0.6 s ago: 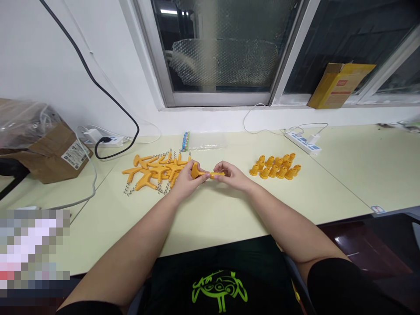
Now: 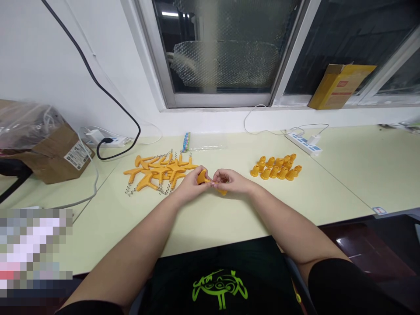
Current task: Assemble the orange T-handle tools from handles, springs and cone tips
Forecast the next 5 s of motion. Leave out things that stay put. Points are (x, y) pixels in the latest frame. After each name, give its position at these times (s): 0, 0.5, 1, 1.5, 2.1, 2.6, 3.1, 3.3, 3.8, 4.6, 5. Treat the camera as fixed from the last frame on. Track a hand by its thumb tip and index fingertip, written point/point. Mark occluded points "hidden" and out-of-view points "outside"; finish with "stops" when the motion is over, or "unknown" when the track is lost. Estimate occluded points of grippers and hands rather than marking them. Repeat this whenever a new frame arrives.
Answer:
orange T-handle with metal spiral: (201, 177) (214, 162) (227, 155) (227, 151) stops
orange cone tip: (220, 188) (227, 172) (232, 163) (228, 160) stops
orange T-handle with metal spiral: (190, 165) (190, 165) (194, 168) (199, 164) (189, 169) (190, 168) (189, 168) (192, 170) (194, 172) stops
orange cone tip: (255, 171) (255, 171) (255, 171) (249, 172) (242, 172) (227, 169) (225, 168) (222, 171) (219, 172) (220, 173) (219, 178)
left hand: (214, 183)/(206, 179) (204, 176)/(202, 164) (193, 173)/(199, 168) (198, 168)/(202, 165) (187, 159)/(190, 162) (204, 170)/(193, 168) (203, 170)/(191, 168) (206, 173)/(195, 169) (211, 176)/(197, 172) (213, 179)/(200, 174) (212, 180)/(197, 174)
right hand: (214, 187)/(215, 183) (223, 168)/(224, 166) (228, 168)/(227, 158) (236, 164)/(235, 158) (241, 174)/(239, 168) (227, 175)/(226, 168) (228, 173)/(226, 167) (224, 176)/(222, 169) (219, 177)/(217, 172) (217, 175)/(218, 172) (216, 171)/(218, 177)

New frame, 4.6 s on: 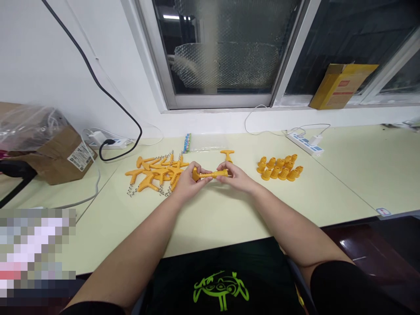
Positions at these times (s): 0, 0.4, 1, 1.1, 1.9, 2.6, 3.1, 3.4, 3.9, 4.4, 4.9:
orange T-handle with metal spiral: (196, 175) (194, 175) (197, 166) (204, 158) (217, 156) stops
orange cone tip: (220, 173) (219, 178) (215, 169) (218, 168) (218, 163) stops
orange T-handle with metal spiral: hidden hidden hidden hidden (181, 174) (182, 165) (184, 166) (186, 167) (191, 170) (194, 172) (197, 172)
orange cone tip: (261, 168) (261, 168) (261, 168) (261, 168) (261, 168) (261, 168) (258, 172) (236, 167) (227, 174) (225, 174) (222, 174)
left hand: (213, 180)/(200, 175) (213, 180)/(197, 174) (199, 165)/(193, 162) (188, 166)/(184, 160) (179, 177)/(183, 168) (184, 162)/(184, 160) (189, 163)/(185, 165) (189, 164)/(186, 165) (195, 167)/(192, 167) (198, 169)/(195, 169) (209, 174)/(202, 171)
right hand: (217, 176)/(218, 173) (216, 172)/(218, 178) (219, 173)/(218, 168) (218, 172)/(216, 168) (218, 170)/(215, 169) (257, 160)/(259, 158) (258, 168)/(258, 162) (235, 167)/(236, 162) (219, 179)/(223, 173) (217, 179)/(224, 172) (220, 178)/(215, 174)

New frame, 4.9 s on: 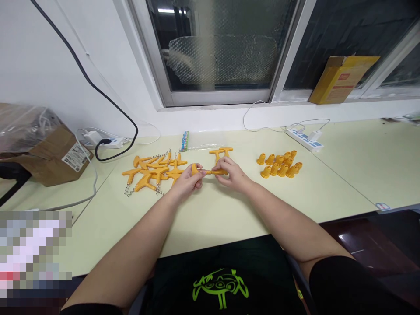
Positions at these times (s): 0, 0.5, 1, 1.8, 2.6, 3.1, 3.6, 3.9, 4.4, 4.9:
orange T-handle with metal spiral: (195, 171) (191, 171) (193, 175) (189, 168) (199, 162) (205, 160) (207, 155) stops
orange cone tip: (220, 172) (218, 173) (219, 180) (213, 173) (208, 172) (202, 174) (205, 167) stops
orange T-handle with metal spiral: (175, 173) (175, 173) (175, 173) (175, 173) (180, 174) (180, 174) (180, 174) (178, 164) (188, 164) (189, 164)
orange cone tip: (261, 159) (261, 159) (261, 159) (261, 159) (261, 159) (261, 159) (261, 159) (259, 160) (256, 162) (238, 165)
left hand: (206, 172)/(200, 170) (210, 177)/(195, 173) (212, 181)/(198, 177) (207, 174)/(192, 170) (182, 167)/(180, 165) (182, 172)/(183, 171) (181, 169)/(181, 170) (185, 166)/(182, 164) (197, 167)/(193, 163) (198, 166)/(196, 163)
right hand: (218, 176)/(213, 172) (212, 178)/(210, 173) (211, 172)/(214, 175) (213, 176)/(215, 170) (208, 178)/(205, 170) (204, 175)/(203, 174) (210, 171)/(206, 165) (240, 153)/(241, 149) (258, 159)/(254, 154) (238, 167)/(237, 163)

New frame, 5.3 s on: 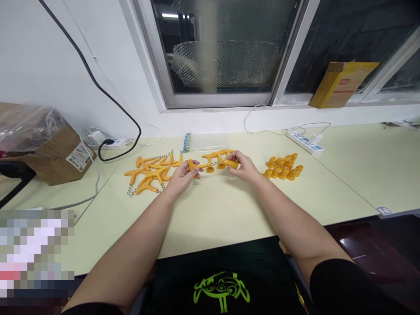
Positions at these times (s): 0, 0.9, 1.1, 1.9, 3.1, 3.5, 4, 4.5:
orange T-handle with metal spiral: (192, 166) (192, 169) (195, 172) (188, 169) (200, 174) (239, 151) (236, 154) (236, 154)
orange cone tip: (231, 164) (226, 164) (222, 168) (213, 171) (213, 180) (239, 163) stops
orange T-handle with metal spiral: hidden hidden hidden hidden (176, 177) (181, 176) (185, 175) (187, 171)
left hand: (200, 168)/(199, 165) (200, 169)/(199, 169) (203, 172)/(202, 171) (207, 172)/(194, 170) (208, 177)/(202, 166) (187, 177)/(188, 172) (187, 180)/(190, 174) (189, 173)/(192, 170)
right hand: (230, 169)/(230, 161) (225, 169)/(224, 161) (221, 172)/(218, 166) (215, 177)/(217, 168) (215, 184)/(217, 180) (235, 161)/(235, 160) (234, 162)/(237, 157) (261, 166)/(264, 162)

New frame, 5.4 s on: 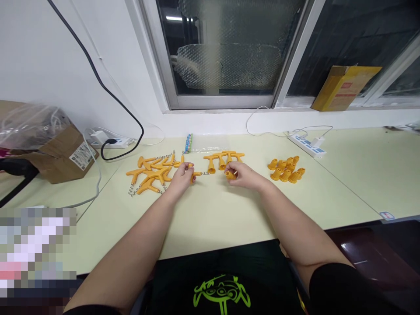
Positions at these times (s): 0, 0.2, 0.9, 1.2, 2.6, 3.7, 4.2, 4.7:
orange T-handle with metal spiral: (190, 171) (191, 171) (197, 175) (195, 172) (196, 176) (199, 177) (240, 148) (248, 158)
orange cone tip: (230, 175) (226, 175) (220, 174) (219, 173) (221, 181) (220, 183) (246, 161) (252, 165)
left hand: (195, 167)/(193, 166) (196, 167)/(192, 166) (203, 168)/(197, 168) (207, 172)/(198, 170) (213, 183)/(199, 178) (213, 183)/(202, 178) (176, 168)/(171, 161) unknown
right hand: (232, 182)/(228, 175) (227, 182)/(225, 174) (221, 178)/(219, 172) (218, 178)/(218, 172) (214, 174)/(215, 181) (214, 188)/(214, 182) (244, 158)/(241, 156) (250, 164)/(247, 162)

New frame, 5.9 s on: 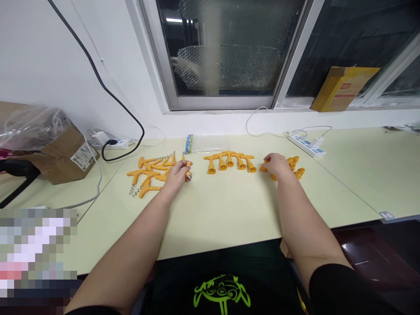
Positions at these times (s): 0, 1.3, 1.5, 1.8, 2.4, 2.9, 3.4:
orange T-handle with metal spiral: (188, 169) (196, 175) (195, 174) (198, 177) (193, 173) (194, 172) (197, 159)
orange cone tip: (265, 165) (221, 173) (221, 173) (221, 180) (215, 178) (215, 178) (209, 176)
left hand: (192, 167)/(191, 165) (205, 170)/(198, 168) (212, 178)/(198, 170) (215, 183)/(200, 176) (209, 178)/(195, 171) (210, 178)/(196, 171) (208, 172)/(197, 165)
right hand: (265, 166)/(264, 161) (219, 177)/(215, 171) (218, 178)/(215, 172) (215, 173)/(217, 182) (215, 179)/(215, 178) (213, 179)/(215, 176) (206, 179)/(211, 176)

